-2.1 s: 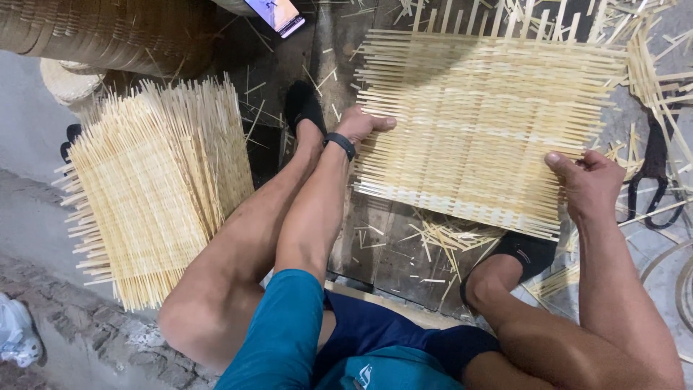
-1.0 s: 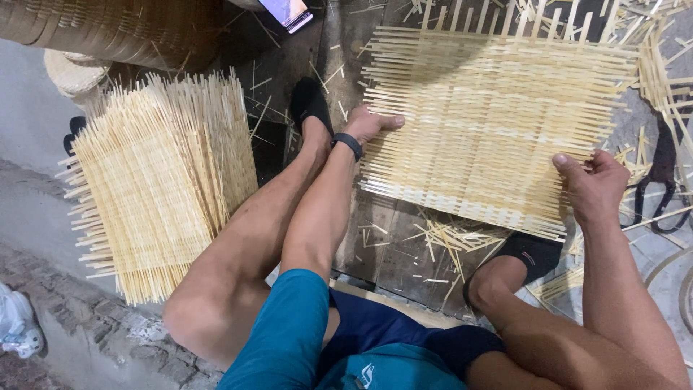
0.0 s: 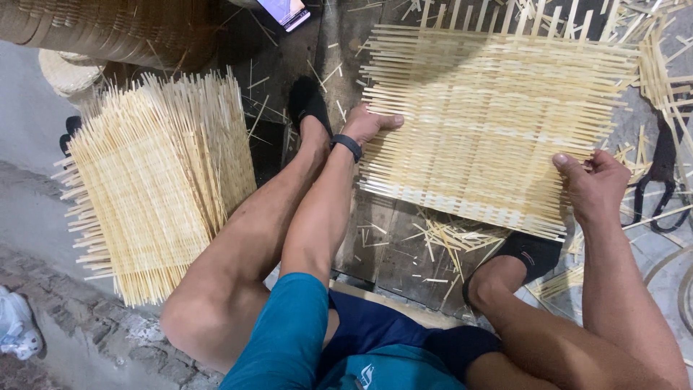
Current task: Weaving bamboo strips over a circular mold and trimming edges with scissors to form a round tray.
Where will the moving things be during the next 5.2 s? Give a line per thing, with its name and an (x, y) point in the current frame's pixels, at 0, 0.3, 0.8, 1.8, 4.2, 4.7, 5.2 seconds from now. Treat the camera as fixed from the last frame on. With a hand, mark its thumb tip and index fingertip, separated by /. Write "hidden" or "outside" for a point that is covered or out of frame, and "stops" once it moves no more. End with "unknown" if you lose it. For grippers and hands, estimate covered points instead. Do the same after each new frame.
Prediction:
woven bamboo mat: (487, 128) (488, 128) (488, 128) (483, 131) (470, 132) stops
thin bamboo hoop: hidden hidden hidden hidden outside (649, 254) (596, 186)
left hand: (402, 119)/(396, 110) (402, 120)/(396, 111) (404, 119)/(380, 104) (455, 206)/(455, 206) (492, 259)/(485, 254) (487, 257)/(480, 251) (518, 207)/(521, 187)

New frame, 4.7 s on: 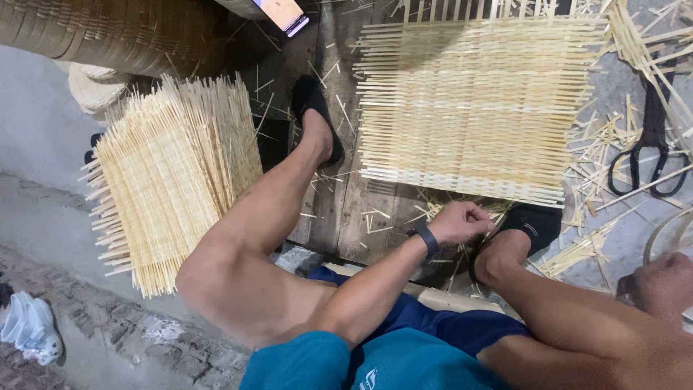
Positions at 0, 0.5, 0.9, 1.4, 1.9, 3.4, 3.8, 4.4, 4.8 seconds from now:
thin bamboo hoop: (640, 193) (581, 129) (529, 73) (484, 85) (513, 63) (524, 211) (538, 149) (527, 133) (519, 106)
left hand: (492, 227)/(485, 223) (515, 160)/(516, 148) (369, 90)/(389, 90) (358, 93)/(375, 83) (419, 111)/(442, 91) (464, 103)/(456, 141) (428, 93)/(434, 126) (392, 79)/(407, 100) (376, 69)/(381, 101)

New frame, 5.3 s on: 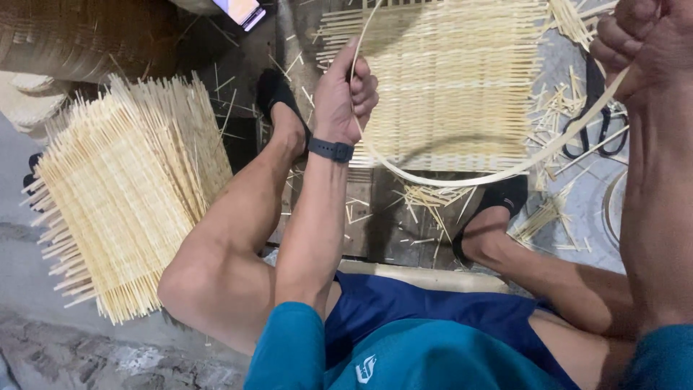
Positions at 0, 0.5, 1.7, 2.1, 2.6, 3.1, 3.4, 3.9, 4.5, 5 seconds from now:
woven bamboo mat: (435, 87) (435, 87) (435, 87) (435, 87) (435, 87) (435, 87) (449, 76) (445, 80) (446, 77) (448, 73)
thin bamboo hoop: (498, 70) (461, 44) (441, 86) (441, 87) (441, 86) (447, 74) stops
left hand: (348, 41)/(357, 70) (328, 57)/(347, 41) (365, 90)/(357, 84) (365, 95)/(358, 85) (364, 99)/(359, 93) (395, 57)/(380, 31) (437, 9)/(433, 0) (428, 18)/(428, 8) (429, 12)/(428, 5) (429, 10)/(429, 8)
right hand: outside/(650, 35) (591, 17)/(574, 15) (521, 85)/(523, 78) (514, 86)/(520, 81) (512, 92)/(518, 92) (437, 142)/(447, 89) (412, 153)/(418, 102) (419, 149)/(415, 110) (416, 153)/(413, 113) (412, 119)/(421, 98)

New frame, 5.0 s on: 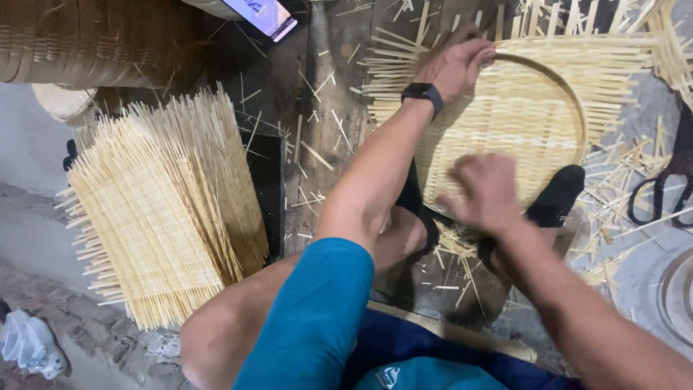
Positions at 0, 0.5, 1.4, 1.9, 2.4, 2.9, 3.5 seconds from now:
woven bamboo mat: (501, 132) (493, 144) (497, 136) (499, 138) (494, 158) (491, 128) (467, 124)
thin bamboo hoop: (500, 138) (494, 143) (499, 137) (499, 138) (498, 159) (490, 133) (466, 136)
left hand: (490, 54)/(492, 48) (498, 57)/(497, 52) (503, 44)/(489, 49) (479, 42)/(474, 41) (426, 90)/(423, 122) (417, 76)/(403, 76) (394, 124)/(377, 112)
right hand: (448, 185)/(462, 163) (517, 65)/(518, 70) (571, 63)/(559, 95) (515, 37)/(516, 36) (432, 89)/(474, 98) (560, 107)/(576, 84) (566, 176)/(589, 159)

